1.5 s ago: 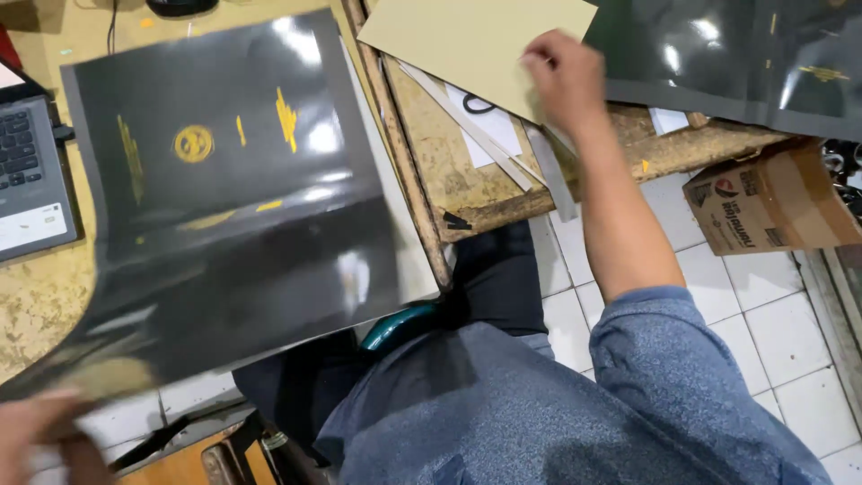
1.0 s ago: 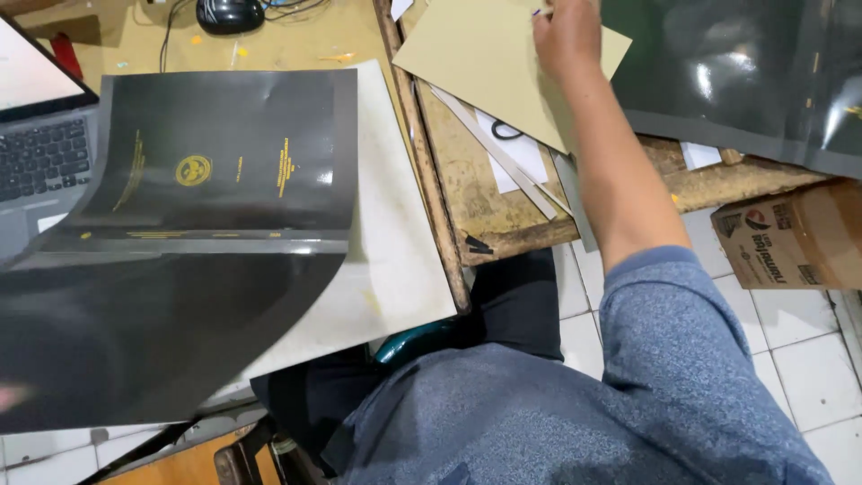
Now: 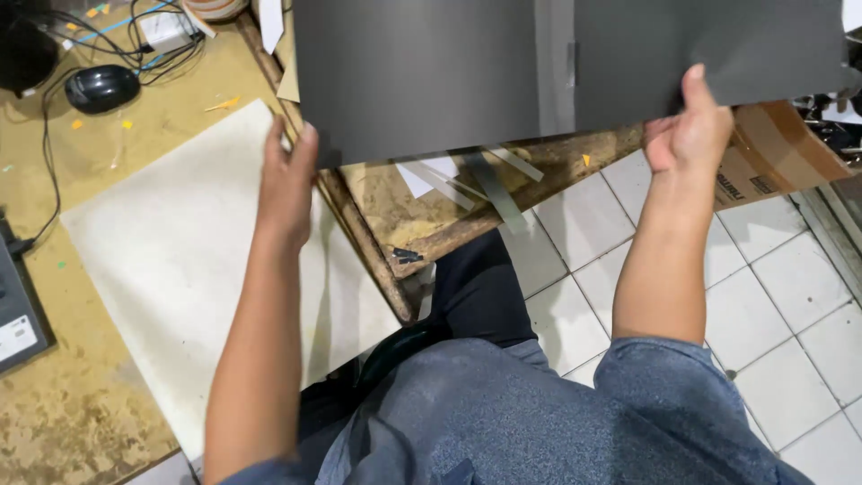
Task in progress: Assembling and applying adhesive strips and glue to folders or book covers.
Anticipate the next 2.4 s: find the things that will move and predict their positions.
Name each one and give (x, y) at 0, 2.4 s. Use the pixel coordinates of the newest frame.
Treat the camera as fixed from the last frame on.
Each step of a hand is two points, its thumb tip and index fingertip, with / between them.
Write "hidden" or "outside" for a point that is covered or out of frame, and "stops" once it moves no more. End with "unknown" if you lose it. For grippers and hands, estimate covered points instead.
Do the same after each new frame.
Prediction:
black book cover with gold print and taped spine: (559, 67) (269, 265)
left hand: (312, 131)/(281, 116) (108, 418)/(50, 412)
right hand: (701, 71)/(690, 66) (573, 61)/(540, 6)

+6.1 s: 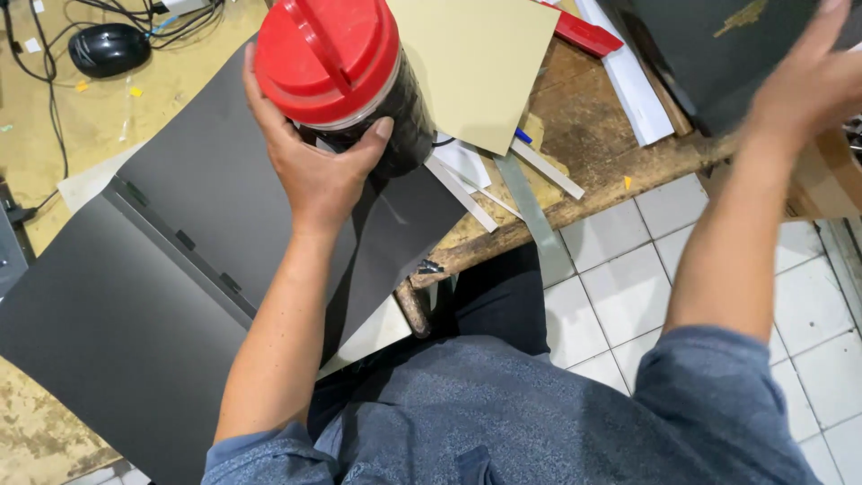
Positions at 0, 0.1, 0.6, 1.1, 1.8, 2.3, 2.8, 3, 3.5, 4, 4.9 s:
glossy dark book cover with gold print: (734, 54) (752, 41) (730, 93) (730, 93) (730, 93) (730, 93) (730, 93) (730, 93) (730, 93) (730, 93) hidden
cream paper sheets: (478, 67) (478, 67) (524, 60) (637, 31) (609, 46) (609, 46) (609, 46) (609, 46) outside (375, 236) (281, 294)
dark glue jar: (374, 119) (368, 116) (373, 116) (393, 57) (352, 41) (439, 47) (439, 61) stops
red lid with handle: (327, 57) (324, 59) (336, 54) (369, 7) (332, 14) (433, 24) hidden hidden hidden hidden hidden
long whitish spine strip: (458, 193) (458, 193) (458, 193) (458, 193) (466, 196) (563, 164) (430, 209) (319, 282) (311, 300) (184, 401) (226, 352)
left hand: (383, 125)/(254, 58) (384, 122)/(250, 57) (394, 114)/(264, 46) (429, 45)/outside (396, 14)/outside (484, 33)/(359, 12) (349, 246)/(312, 204) (319, 249)/(329, 233) (329, 248)/(323, 225) (284, 253)/(270, 233) (256, 244)/(231, 224)
right hand: (842, 2)/(855, 23) (691, 49)/(716, 17) (632, 49)/outside (786, 0)/outside (459, 190)/(461, 152) (594, 167)/(585, 152) (485, 209)/(474, 193) (468, 206)/(449, 179) (757, 42)/(748, 16) (535, 213)/(522, 178) (416, 350)/(393, 331)

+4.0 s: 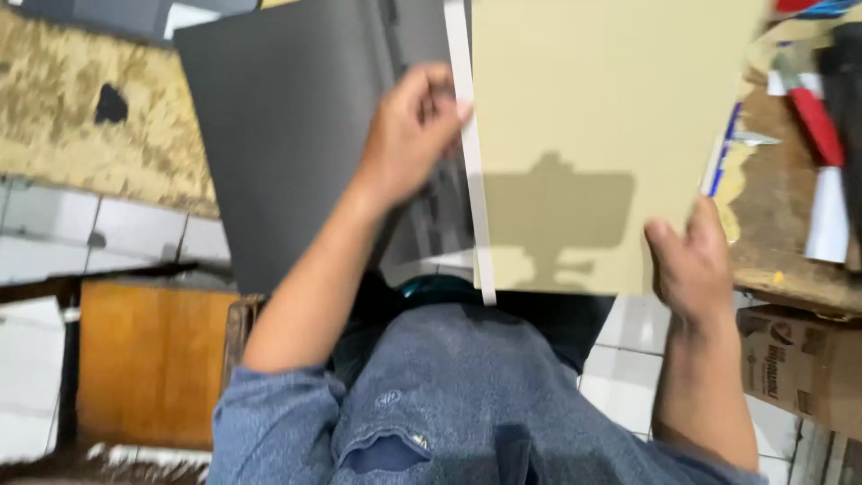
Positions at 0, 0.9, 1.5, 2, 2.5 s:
cream paper sheets: (599, 141) (481, 137) (495, 155) (487, 150) (505, 131)
long whitish spine strip: (471, 148) (420, 151) (434, 164) (427, 160) (461, 135)
left hand: (462, 110)/(461, 84) (403, 92)/(394, 58) (410, 99)/(397, 114) (396, 78)/(397, 98) (393, 38)/(406, 42)
right hand: (660, 229)/(667, 193) (482, 278)/(476, 248) (474, 266)/(474, 258) (470, 270)/(471, 261) (486, 267)/(492, 259)

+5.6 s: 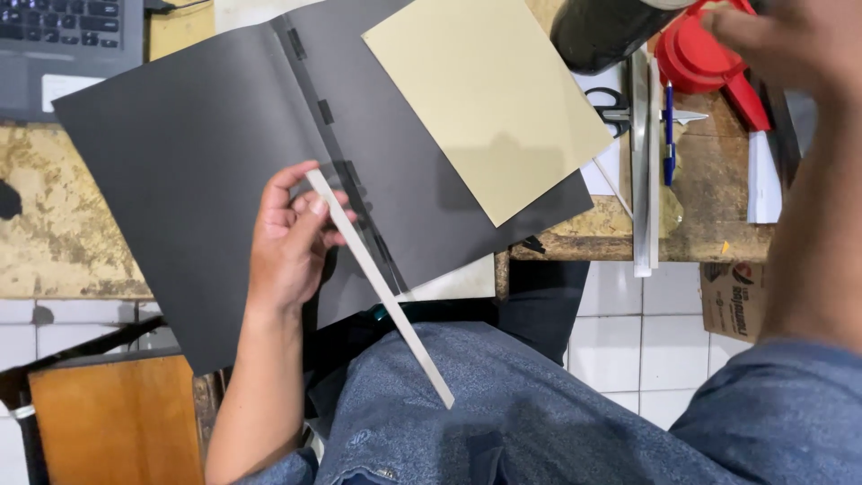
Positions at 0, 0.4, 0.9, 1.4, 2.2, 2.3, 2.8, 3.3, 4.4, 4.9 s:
long whitish spine strip: (381, 287) (408, 212) (390, 226) (395, 228) (373, 198) (367, 197) (351, 183) (304, 166) (182, 135) (227, 165)
left hand: (320, 202)/(313, 167) (368, 159)/(344, 99) (338, 167)/(329, 122) (334, 160)/(327, 121) (283, 137)/(273, 94) (268, 132)/(257, 88) (316, 165)/(306, 124) (264, 153)/(251, 112) (270, 181)/(254, 153) (303, 223)/(296, 199)
right hand: (720, 13)/(733, 19) (419, 188)/(413, 141) (358, 191)/(337, 149) (351, 195)/(334, 151) (367, 222)/(352, 179) (368, 226)/(353, 185) (374, 225)/(359, 187) (380, 239)/(363, 204) (475, 201)/(460, 163) unknown

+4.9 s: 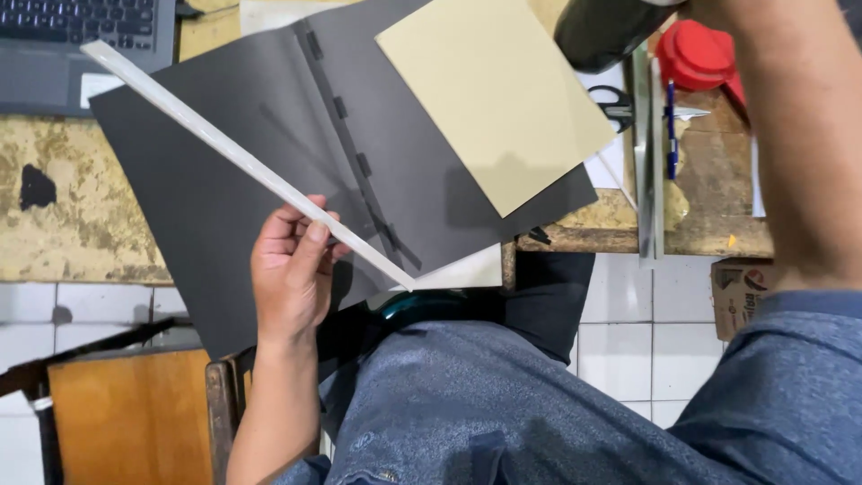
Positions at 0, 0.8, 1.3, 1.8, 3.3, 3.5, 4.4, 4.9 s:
long whitish spine strip: (249, 164) (308, 137) (320, 145) (312, 137) (321, 147) (318, 152) (331, 158) (308, 164)
left hand: (319, 223)/(313, 199) (349, 182)/(346, 146) (342, 175)/(342, 137) (329, 170)/(329, 130) (323, 167)/(329, 133) (312, 163)/(318, 129) (351, 186)/(348, 150) (310, 181)/(314, 149)

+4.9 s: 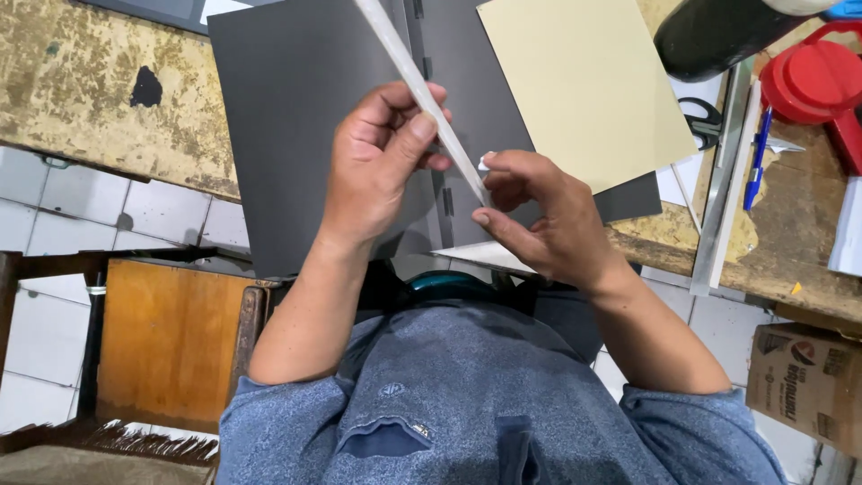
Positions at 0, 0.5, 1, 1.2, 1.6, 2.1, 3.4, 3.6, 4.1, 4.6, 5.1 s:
long whitish spine strip: (428, 105) (442, 110) (446, 104) (444, 111) (459, 132) (462, 133) (458, 92) (455, 95) (439, 108) (458, 112) (393, 96)
left hand: (429, 121)/(438, 92) (439, 121)/(447, 94) (456, 133)/(462, 106) (440, 125)/(446, 96) (452, 138)/(464, 110) (453, 137)/(466, 112) (467, 139)/(478, 110) (471, 141)/(477, 113) (430, 112)/(441, 84) (449, 124)/(466, 95) (367, 85)/(379, 59)
right hand: (476, 219)/(491, 162) (471, 220)/(475, 180) (485, 200)/(513, 162) (479, 225)/(503, 168) (471, 223)/(478, 178) (480, 228)/(492, 201) (503, 217)/(525, 147) (492, 221)/(498, 164) (494, 240)/(506, 204) (502, 223)/(495, 180) (513, 246)/(499, 216)

